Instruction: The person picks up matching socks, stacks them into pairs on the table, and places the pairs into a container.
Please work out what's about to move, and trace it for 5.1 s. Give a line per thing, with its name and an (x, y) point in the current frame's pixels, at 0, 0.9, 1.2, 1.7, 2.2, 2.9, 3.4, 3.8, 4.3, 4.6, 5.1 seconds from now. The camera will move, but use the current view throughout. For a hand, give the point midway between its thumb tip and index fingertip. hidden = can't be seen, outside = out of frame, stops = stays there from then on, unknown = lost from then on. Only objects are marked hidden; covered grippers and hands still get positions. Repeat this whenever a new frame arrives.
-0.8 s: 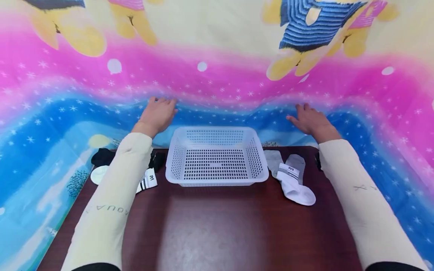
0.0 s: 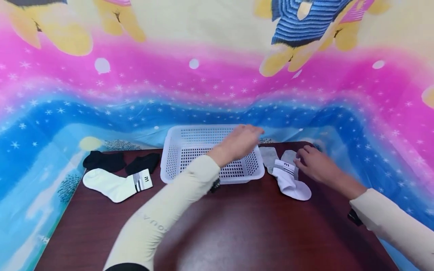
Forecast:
white sock with black stripes: (289, 182) (297, 192) (295, 190) (296, 187) (293, 180) (278, 152) (232, 167) (199, 195) (194, 216) (195, 219) (197, 218)
left hand: (264, 137) (299, 184) (296, 182) (294, 181) (291, 168) (269, 134) (215, 163) (178, 199) (176, 223) (178, 226) (161, 218)
right hand: (299, 160) (302, 196) (302, 195) (300, 195) (305, 189) (299, 171) (262, 177) (233, 197) (226, 214) (227, 217) (231, 218)

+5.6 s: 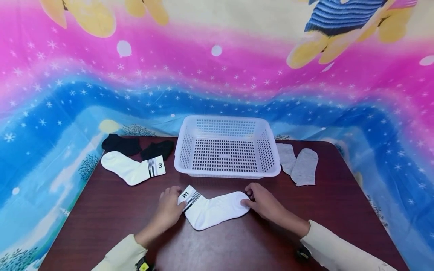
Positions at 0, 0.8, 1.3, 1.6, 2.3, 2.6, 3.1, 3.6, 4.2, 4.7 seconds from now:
white sock with black stripes: (210, 211) (214, 205) (229, 206) stops
white sock with black stripes: (132, 170) (132, 170) (132, 170) (132, 170) (133, 170) (132, 171) (131, 171) (128, 170) (131, 164) (170, 175)
left hand: (184, 195) (186, 193) (144, 173) (110, 165) (105, 158) (108, 159) (108, 157) (108, 155) (109, 146) (143, 156)
right hand: (246, 198) (252, 197) (230, 195) (195, 194) (158, 162) (160, 167) (159, 165) (154, 166) (154, 162) (203, 171)

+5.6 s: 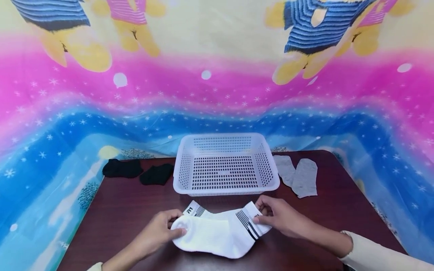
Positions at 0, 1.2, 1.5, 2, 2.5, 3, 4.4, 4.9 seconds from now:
white sock with black stripes: (221, 235) (228, 258) (227, 259) (227, 259) (226, 259) (222, 259) (223, 260) (221, 252)
left hand: (188, 230) (194, 253) (194, 254) (195, 254) (194, 253) (196, 248) (218, 238) (216, 232)
right hand: (258, 218) (267, 244) (265, 244) (265, 244) (260, 240) (241, 245) (221, 245) (222, 247)

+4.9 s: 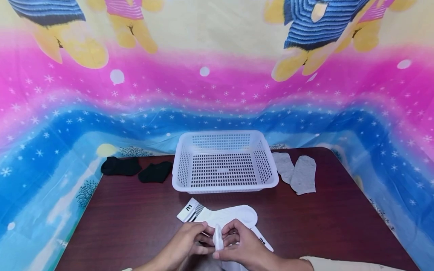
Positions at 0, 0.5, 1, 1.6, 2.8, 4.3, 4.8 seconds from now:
white sock with black stripes: (220, 250) (233, 250) (237, 239) (235, 234) (220, 256) (217, 218) (217, 220)
left hand: (216, 230) (213, 230) (224, 238) (204, 240) (190, 242) (188, 201) (189, 200)
right hand: (221, 245) (233, 241) (246, 218) (264, 201) (257, 241) (254, 211) (253, 213)

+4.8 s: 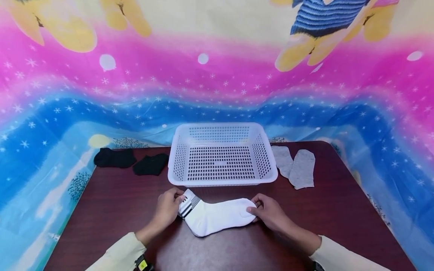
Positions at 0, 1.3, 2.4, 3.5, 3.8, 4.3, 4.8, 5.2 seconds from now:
white sock with black stripes: (214, 215) (214, 218) (214, 221) (216, 206) (214, 193) (213, 161) (215, 142) (216, 146)
left hand: (186, 195) (186, 205) (185, 208) (182, 188) (180, 176) (182, 145) (187, 124) (190, 133)
right hand: (251, 209) (249, 210) (253, 209) (266, 191) (265, 176) (261, 148) (252, 131) (246, 132)

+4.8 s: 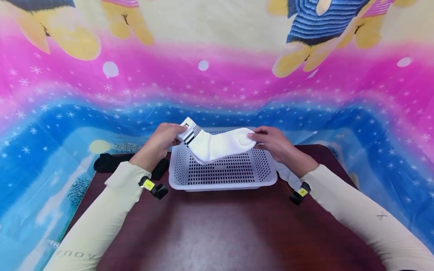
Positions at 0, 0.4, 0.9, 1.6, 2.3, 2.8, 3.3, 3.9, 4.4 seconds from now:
white sock with black stripes: (216, 145) (216, 149) (217, 159) (218, 163) stops
gray ankle sock: (294, 181) (294, 181) (294, 181) (294, 181) (294, 181) (294, 181) (294, 181) (303, 167) (304, 167)
left hand: (188, 129) (190, 137) (193, 146) (196, 152) (202, 144) (256, 162) (299, 196) (308, 193) (305, 189)
right hand: (251, 134) (246, 136) (242, 146) (247, 152) (252, 154) (280, 148) (311, 152) (311, 157) (313, 159)

